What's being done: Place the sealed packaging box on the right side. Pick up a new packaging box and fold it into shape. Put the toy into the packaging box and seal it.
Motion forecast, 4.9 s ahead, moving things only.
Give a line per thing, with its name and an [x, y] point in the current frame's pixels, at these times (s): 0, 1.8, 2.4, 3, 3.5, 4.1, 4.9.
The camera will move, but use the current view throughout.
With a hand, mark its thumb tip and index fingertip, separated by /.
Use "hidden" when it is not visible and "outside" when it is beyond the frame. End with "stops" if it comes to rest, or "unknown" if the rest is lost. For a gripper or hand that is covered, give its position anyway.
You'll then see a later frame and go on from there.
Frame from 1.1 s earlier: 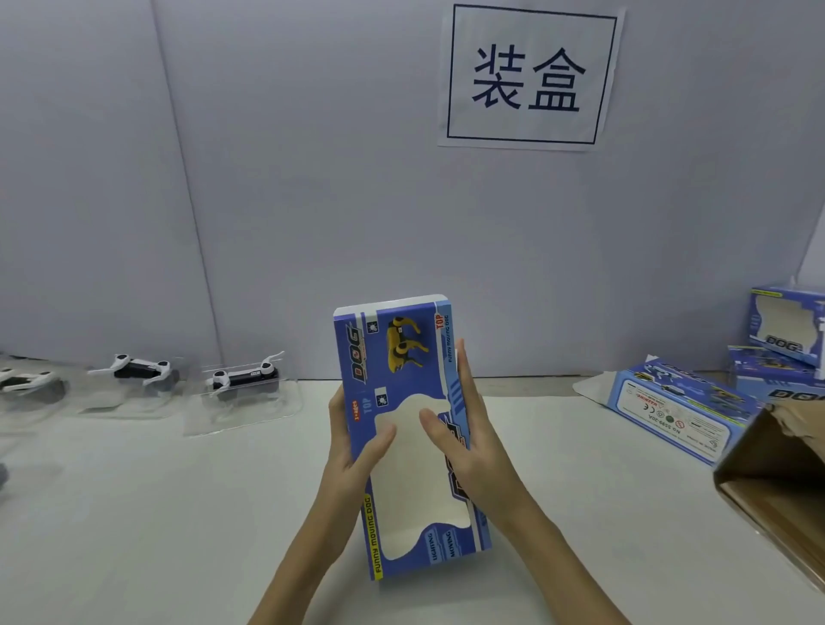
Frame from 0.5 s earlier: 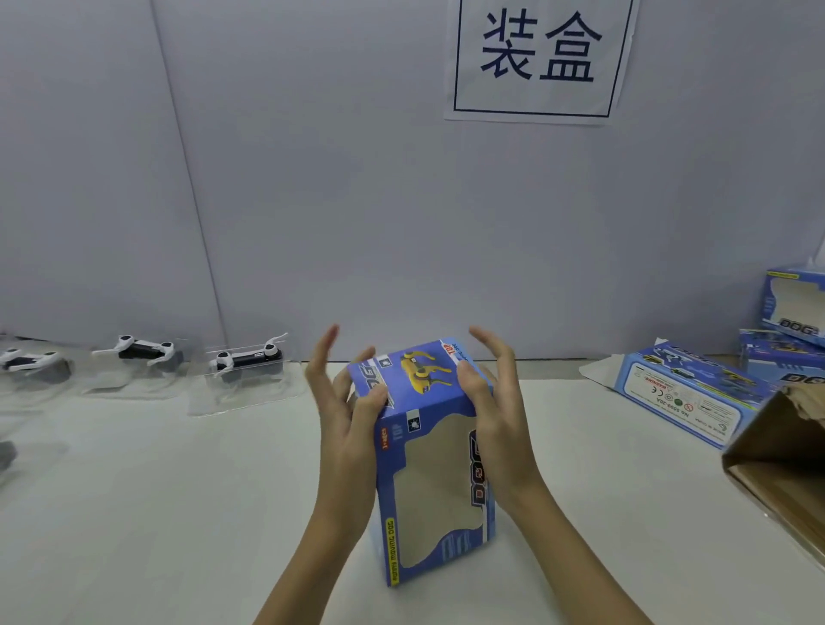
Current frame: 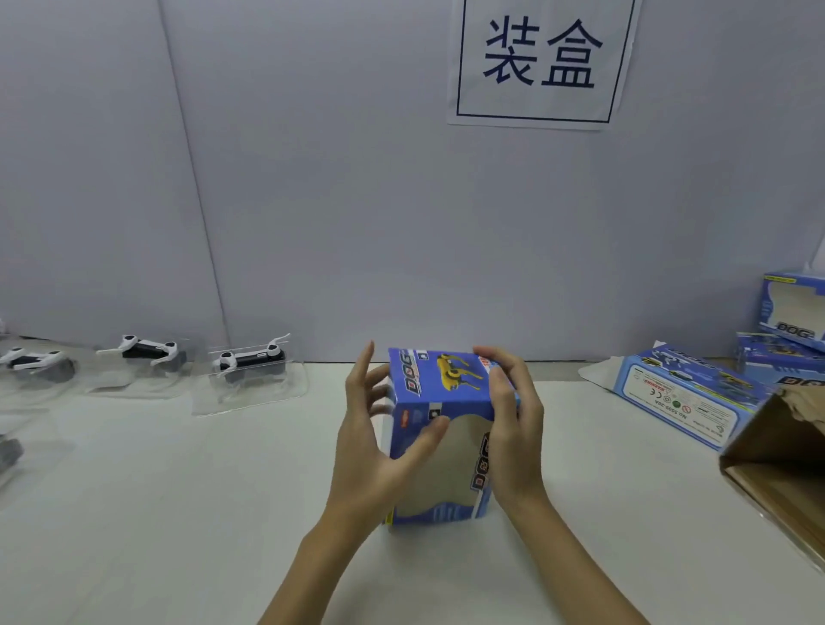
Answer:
blue toy dog packaging box: [438, 436] hidden [356, 408] [335, 411] [320, 402] [320, 400] [348, 396]
toy robot dog in clear tray: hidden outside [413, 337] [490, 392] [459, 434] [434, 437] [433, 449]
right hand: [492, 368]/[477, 353] outside [407, 385]/[430, 359] [468, 425]/[490, 411] [482, 443]/[486, 404] [458, 452]/[450, 413] [438, 438]/[434, 398]

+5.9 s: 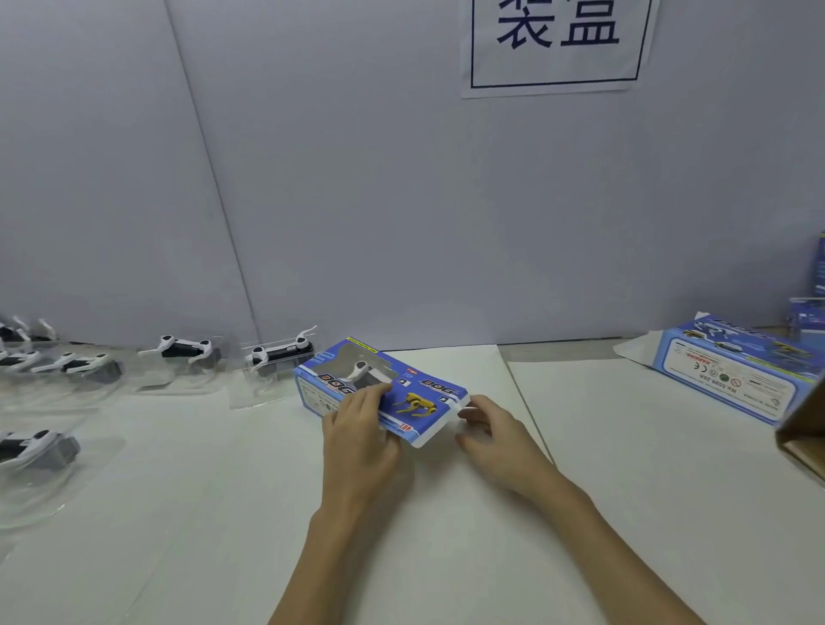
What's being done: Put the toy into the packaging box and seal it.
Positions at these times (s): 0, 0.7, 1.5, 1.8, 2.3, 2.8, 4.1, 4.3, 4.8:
blue toy dog packaging box: [376, 390] [446, 367] [446, 419] [447, 423] [446, 419] [410, 390] [382, 413] stops
toy robot dog in clear tray: [365, 376] [443, 369] [445, 365] [444, 363] hidden hidden hidden hidden hidden
left hand: [387, 438]/[392, 390] [450, 406]/[383, 336] [424, 371]/[416, 359] [419, 359]/[412, 358] [414, 369]/[407, 350] [478, 414]/[395, 333] [465, 439]/[418, 345] [467, 439]/[419, 345] [468, 436]/[413, 342]
right hand: [459, 434]/[454, 408] [487, 353]/[491, 364] [497, 345]/[472, 348] [493, 349]/[501, 306] [481, 351]/[469, 345] [468, 363]/[477, 359] [452, 381]/[448, 344] stops

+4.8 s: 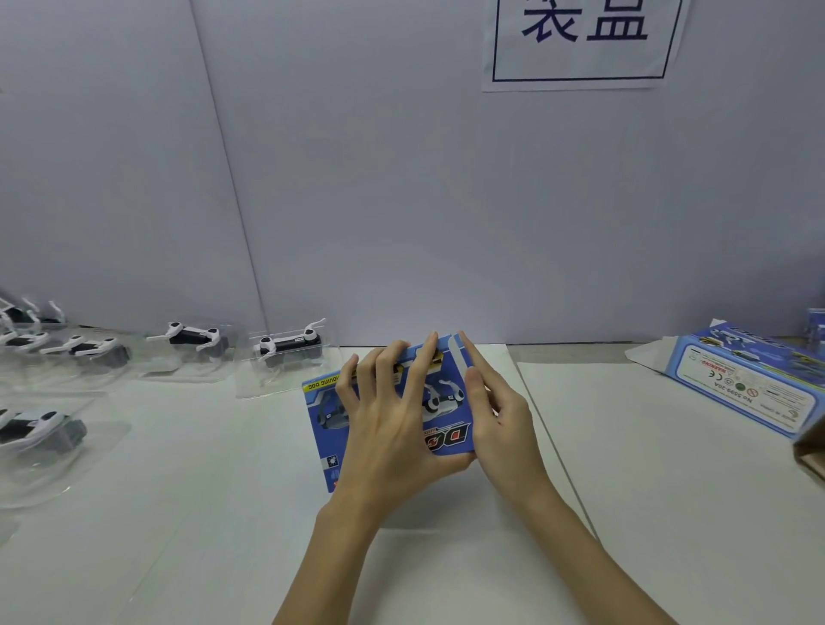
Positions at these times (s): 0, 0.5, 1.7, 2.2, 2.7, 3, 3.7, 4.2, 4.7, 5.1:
blue toy dog packaging box: [392, 412] [393, 412] [381, 403] [381, 405] [379, 404] [401, 396] [401, 388] [456, 396] [451, 394] [430, 401]
toy robot dog in clear tray: hidden hidden hidden hidden hidden hidden hidden [457, 389] [450, 387] [428, 382]
left hand: [479, 436]/[426, 337] [481, 435]/[428, 342] [469, 418]/[440, 354] [459, 411]/[437, 335] [451, 413]/[434, 336] [467, 447]/[443, 356] [387, 366]/[335, 364] [425, 374]/[409, 348] [387, 377]/[376, 364] [399, 378]/[389, 366]
right hand: [468, 374]/[461, 340] [466, 375]/[463, 342] [468, 371]/[447, 338] [432, 396]/[444, 336] [437, 388]/[431, 344] [459, 379]/[459, 345] [433, 418]/[466, 325] [509, 348]/[514, 356] [512, 359]/[500, 384] [488, 383]/[481, 432]

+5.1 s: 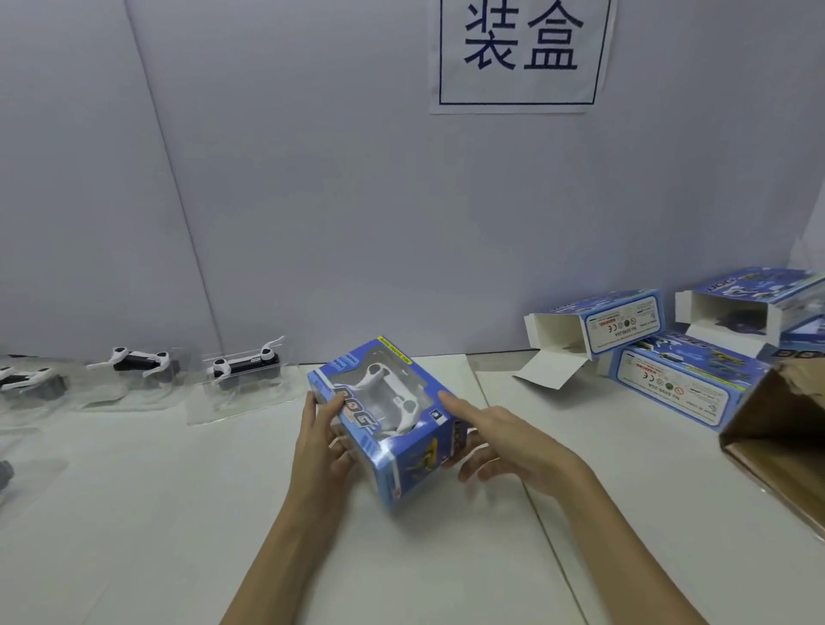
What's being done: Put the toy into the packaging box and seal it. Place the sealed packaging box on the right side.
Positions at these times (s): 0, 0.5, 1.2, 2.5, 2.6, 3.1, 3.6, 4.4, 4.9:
blue toy dog packaging box: [387, 416] [758, 255] hidden hidden hidden hidden hidden hidden hidden
toy robot dog in clear tray: [384, 397] [741, 248] hidden hidden hidden hidden hidden hidden hidden
blue toy dog packaging box: [596, 326] [596, 326] [587, 327] [430, 395] [426, 397] [427, 429] [389, 413] [408, 445] [408, 446]
left hand: [354, 395]/[346, 383] [346, 400]/[382, 413] [366, 405]/[393, 422] [375, 377]/[344, 347] [374, 386]/[348, 345] [409, 400]/[392, 373] [337, 389]/[333, 343] [367, 373]/[360, 371] [382, 378]/[349, 329]
right hand: [441, 395]/[438, 443] [661, 307]/[665, 319] [555, 402]/[550, 377] [450, 359]/[472, 316] [437, 372]/[459, 320] [462, 358]/[446, 346] [377, 409]/[408, 352] [442, 359]/[442, 368] [446, 369]/[465, 321]

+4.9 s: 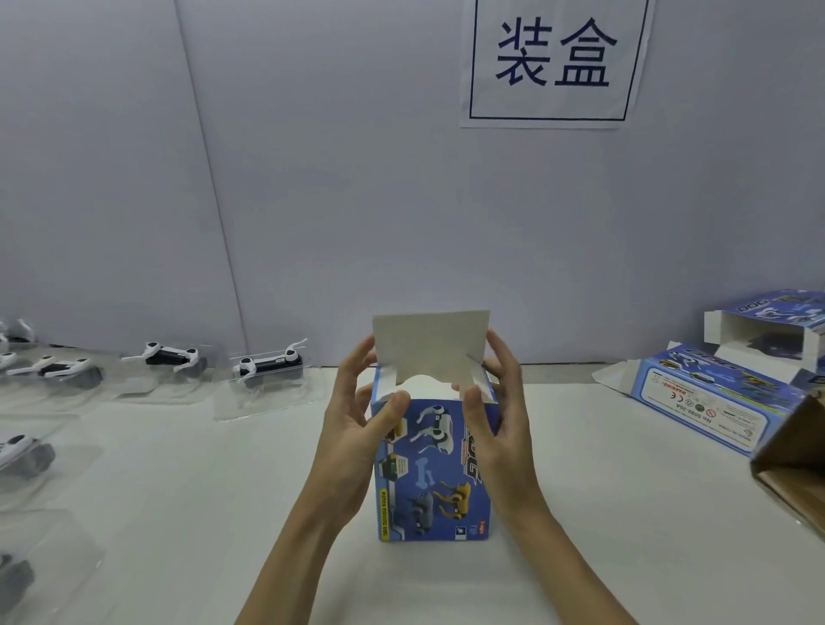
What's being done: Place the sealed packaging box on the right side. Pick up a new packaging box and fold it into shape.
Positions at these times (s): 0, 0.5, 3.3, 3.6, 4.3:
blue toy dog packaging box: [433, 454] [433, 450] hidden [344, 427] [332, 405]
toy robot dog in clear tray: [12, 580] [12, 580] [6, 516] [347, 353] [472, 413]
left hand: [409, 385]/[377, 335] [402, 382]/[389, 369] unknown
right hand: [473, 380]/[491, 332] [482, 383]/[477, 365] [64, 512]/[99, 450] [373, 356]/[392, 326] [470, 398]/[432, 415]

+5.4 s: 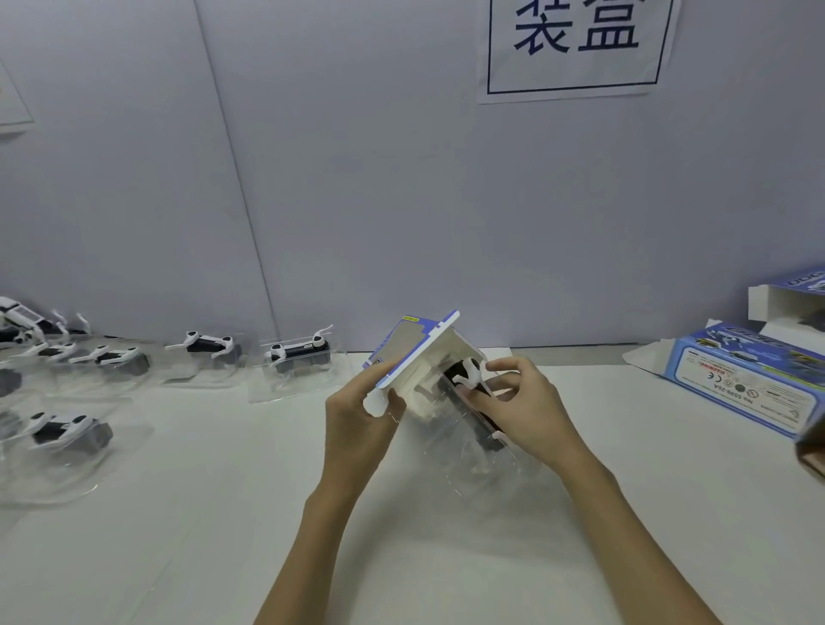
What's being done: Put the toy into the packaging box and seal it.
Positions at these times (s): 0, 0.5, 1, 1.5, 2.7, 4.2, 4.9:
blue toy dog packaging box: [419, 365] [407, 365] [386, 365] [401, 357] [422, 386] [450, 437] [451, 437]
toy robot dog in clear tray: [474, 406] [477, 417] [473, 397] [462, 400] [395, 370] [443, 372] [447, 372]
left hand: [391, 395]/[410, 349] [379, 374]/[391, 347] [370, 363]/[380, 359] [415, 392]/[430, 362] [434, 416]/[434, 369] [433, 374]/[418, 369] [422, 369]/[431, 373]
right hand: [457, 384]/[483, 369] [465, 394]/[475, 391] [455, 384]/[490, 362] [449, 391]/[479, 359] [517, 390]/[493, 378] [497, 355]/[480, 364] [499, 357]/[464, 362]

